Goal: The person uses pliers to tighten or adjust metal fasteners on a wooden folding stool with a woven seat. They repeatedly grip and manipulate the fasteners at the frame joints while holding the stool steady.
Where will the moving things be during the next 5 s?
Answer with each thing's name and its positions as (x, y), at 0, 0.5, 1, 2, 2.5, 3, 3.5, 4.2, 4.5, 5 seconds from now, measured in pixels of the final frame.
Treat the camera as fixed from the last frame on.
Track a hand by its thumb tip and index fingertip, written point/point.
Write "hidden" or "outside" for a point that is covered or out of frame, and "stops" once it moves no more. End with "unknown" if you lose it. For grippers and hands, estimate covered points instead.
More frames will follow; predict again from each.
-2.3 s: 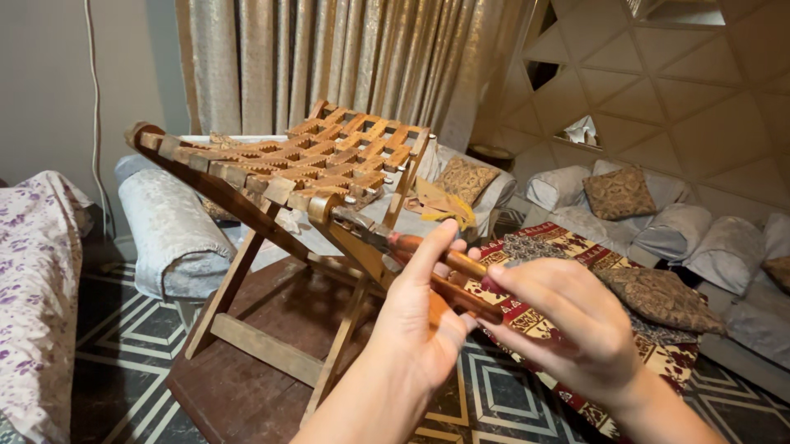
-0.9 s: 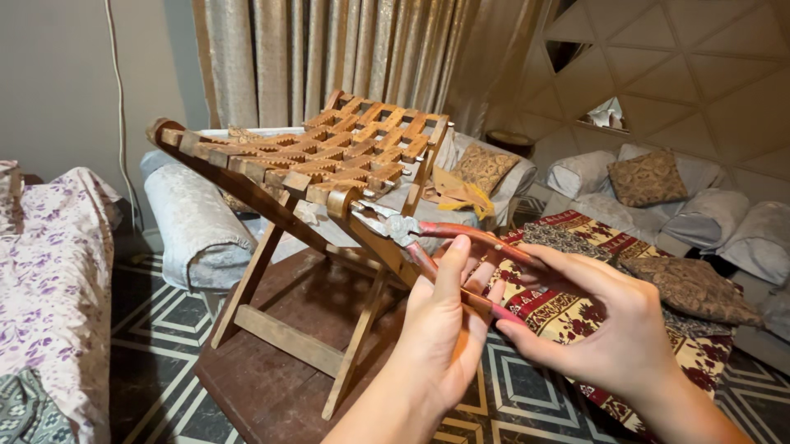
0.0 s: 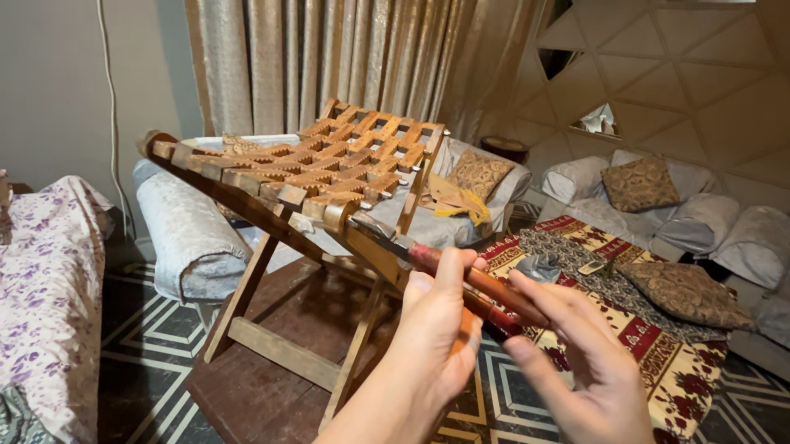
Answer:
red-handled pliers: (428, 261) (419, 261) (421, 260) (422, 266) (429, 287) (486, 291) (480, 295) (496, 311) (457, 307) (456, 261)
wooden folding stool with lattice seat: (321, 173) (321, 173) (321, 173) (321, 173) (321, 173) (321, 173) (310, 156) (279, 150) (285, 150) (350, 158)
left hand: (464, 249)/(462, 258) (451, 253)/(445, 248) (448, 253)/(459, 252) (462, 256)/(450, 255) (479, 288)/(457, 293) (361, 265)/(362, 234) (274, 221)/(289, 188) (202, 211)/(184, 137) (233, 203)/(213, 150) (302, 181)/(287, 150)
right hand: (514, 344)/(520, 278) (523, 323)/(499, 309) (495, 357)/(524, 270) (549, 321)/(498, 312) (521, 334)/(488, 338) (536, 352)/(517, 372) (528, 352)/(509, 374) (536, 366)/(510, 382) (514, 345)/(496, 364) (518, 267)/(510, 287)

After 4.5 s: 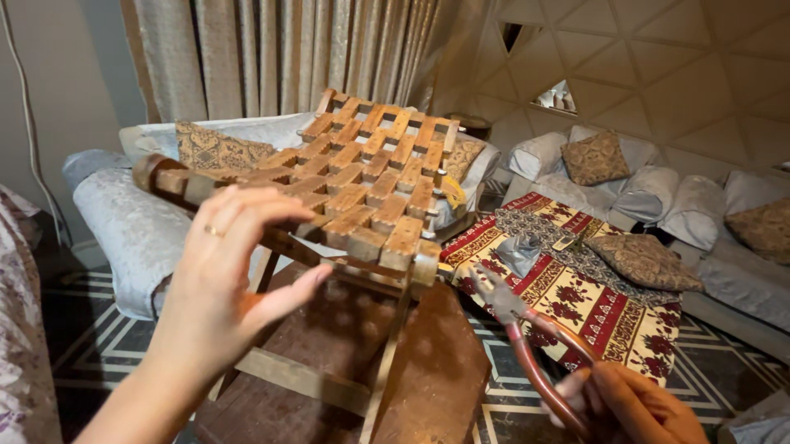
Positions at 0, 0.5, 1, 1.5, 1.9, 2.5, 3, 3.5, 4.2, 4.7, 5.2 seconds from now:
red-handled pliers: (528, 331) (524, 283) (522, 245) (530, 237) (517, 243) (521, 247) (523, 246) (528, 239) (532, 243) (515, 246) (516, 242)
wooden folding stool with lattice seat: (339, 180) (413, 181) (412, 174) stops
left hand: (323, 274)/(297, 212) (420, 243)/(389, 201) (504, 323)/(487, 322) (570, 262)/(529, 240) (542, 275)/(502, 245) (545, 280)/(507, 251) (552, 276)/(506, 244) (573, 228)/(548, 227) (554, 222)/(545, 223) (558, 228)/(551, 223) (561, 232)/(552, 224)
right hand: (606, 372)/(584, 391) (595, 285)/(586, 306) (566, 224)/(566, 249) (569, 213)/(565, 238) (565, 216)/(545, 240) (580, 227)/(532, 245) (574, 225)/(536, 255) (569, 251)/(559, 220) (570, 287)/(588, 222) (576, 239)/(546, 275) (574, 254)/(558, 271)

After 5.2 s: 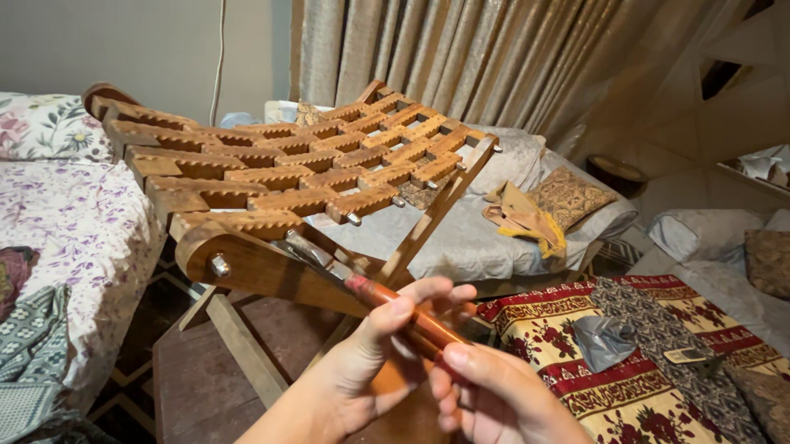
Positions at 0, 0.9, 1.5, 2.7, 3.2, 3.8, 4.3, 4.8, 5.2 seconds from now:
red-handled pliers: (368, 292) (367, 292) (363, 307) (353, 309) (355, 306) (354, 309) (362, 307) (369, 301) (349, 297)
left hand: (405, 302)/(442, 293) (413, 278)/(404, 282) (396, 318)/(384, 298) (360, 290)/(376, 286) (368, 295)/(385, 281) (362, 284)/(381, 292) (361, 265)/(384, 285) (345, 256)/(382, 276) (404, 288)/(420, 293)
right hand: (459, 349)/(437, 363) (436, 377)/(448, 307) (454, 377)/(428, 343) (451, 368)/(420, 348) (445, 370)/(409, 349) (447, 367)/(416, 349) (433, 335)/(333, 401) (453, 324)/(359, 383) (403, 384)/(400, 360)

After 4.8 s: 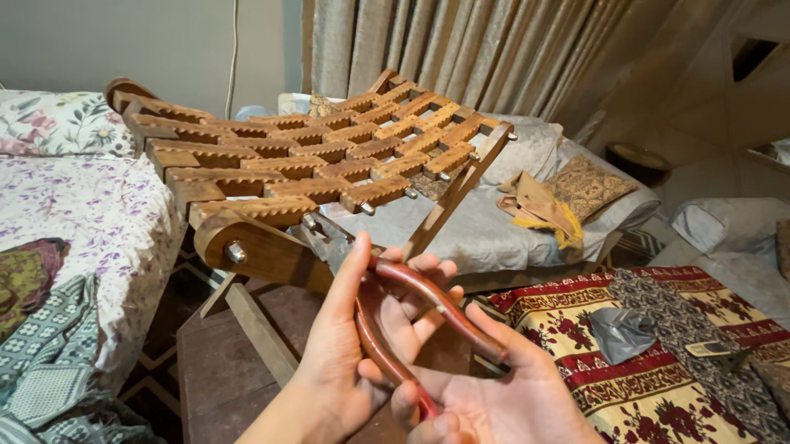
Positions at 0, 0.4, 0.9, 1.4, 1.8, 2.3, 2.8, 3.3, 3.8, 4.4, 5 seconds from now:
red-handled pliers: (385, 284) (366, 280) (363, 293) (360, 301) (361, 294) (363, 309) (358, 306) (366, 293) (351, 303) (360, 310) (356, 319)
left hand: (362, 239)/(399, 259) (420, 271)/(436, 278) (400, 255)/(415, 261) (394, 269)/(417, 253) (401, 268)/(421, 279) (391, 267)/(403, 281) (406, 279)/(408, 279) (412, 270)/(413, 274) (356, 310)/(389, 290) (354, 314)/(389, 284) (363, 259)/(390, 287)
right hand: (469, 309)/(375, 364) (418, 364)/(415, 343) (403, 410)/(429, 292) (484, 329)/(395, 386) (481, 325)/(400, 375) (418, 403)/(408, 327) (412, 438)/(430, 306) (454, 401)/(408, 330) (428, 414)/(427, 322) (391, 441)/(451, 317) (417, 442)/(402, 358)

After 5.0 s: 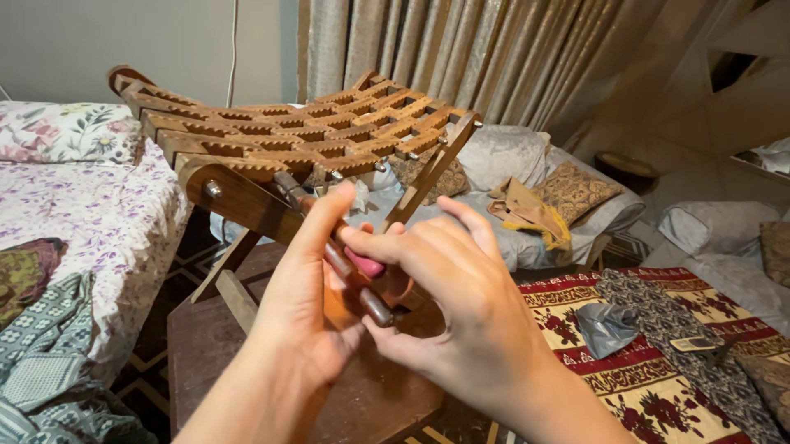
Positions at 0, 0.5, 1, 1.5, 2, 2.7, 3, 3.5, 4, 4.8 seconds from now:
red-handled pliers: (327, 232) (327, 222) (336, 225) (314, 222) (329, 219) (326, 220) (328, 219) (336, 216) (333, 220) (355, 213)
left hand: (336, 191)/(361, 224) (330, 220)/(359, 219) (338, 214)/(371, 221) (338, 225)/(361, 227) (345, 226)/(363, 210) (347, 199)/(362, 216) (342, 218)/(353, 211) (330, 212)/(379, 223) (343, 221)/(359, 221) (349, 185)/(373, 207)
right hand: (374, 324)/(357, 238) (355, 328)/(389, 251) (357, 333)/(394, 234) (368, 346)/(334, 258) (365, 319)/(383, 261) (406, 317)/(368, 243) (366, 332)/(393, 233) (379, 327)/(397, 219) (407, 315)/(391, 248) (405, 305)/(395, 207)

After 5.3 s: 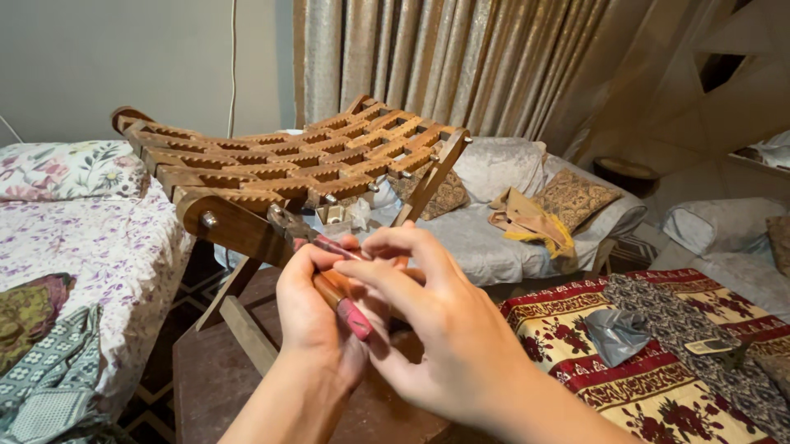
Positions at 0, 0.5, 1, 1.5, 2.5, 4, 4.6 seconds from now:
red-handled pliers: (318, 253) (309, 252) (347, 259) (388, 149) (307, 137) (310, 128) (311, 125)
left hand: (334, 253)/(350, 243) (310, 262)/(344, 223) (386, 264)/(415, 255) (365, 304)/(401, 304) (217, 191)/(203, 187) (214, 177)/(199, 163) (214, 175)/(203, 166)
right hand: (368, 340)/(345, 269) (345, 331)/(329, 267) (390, 313)/(405, 275) (473, 87)/(465, 98) (332, 78)/(327, 92) (351, 70)/(332, 88) (348, 64)/(339, 86)

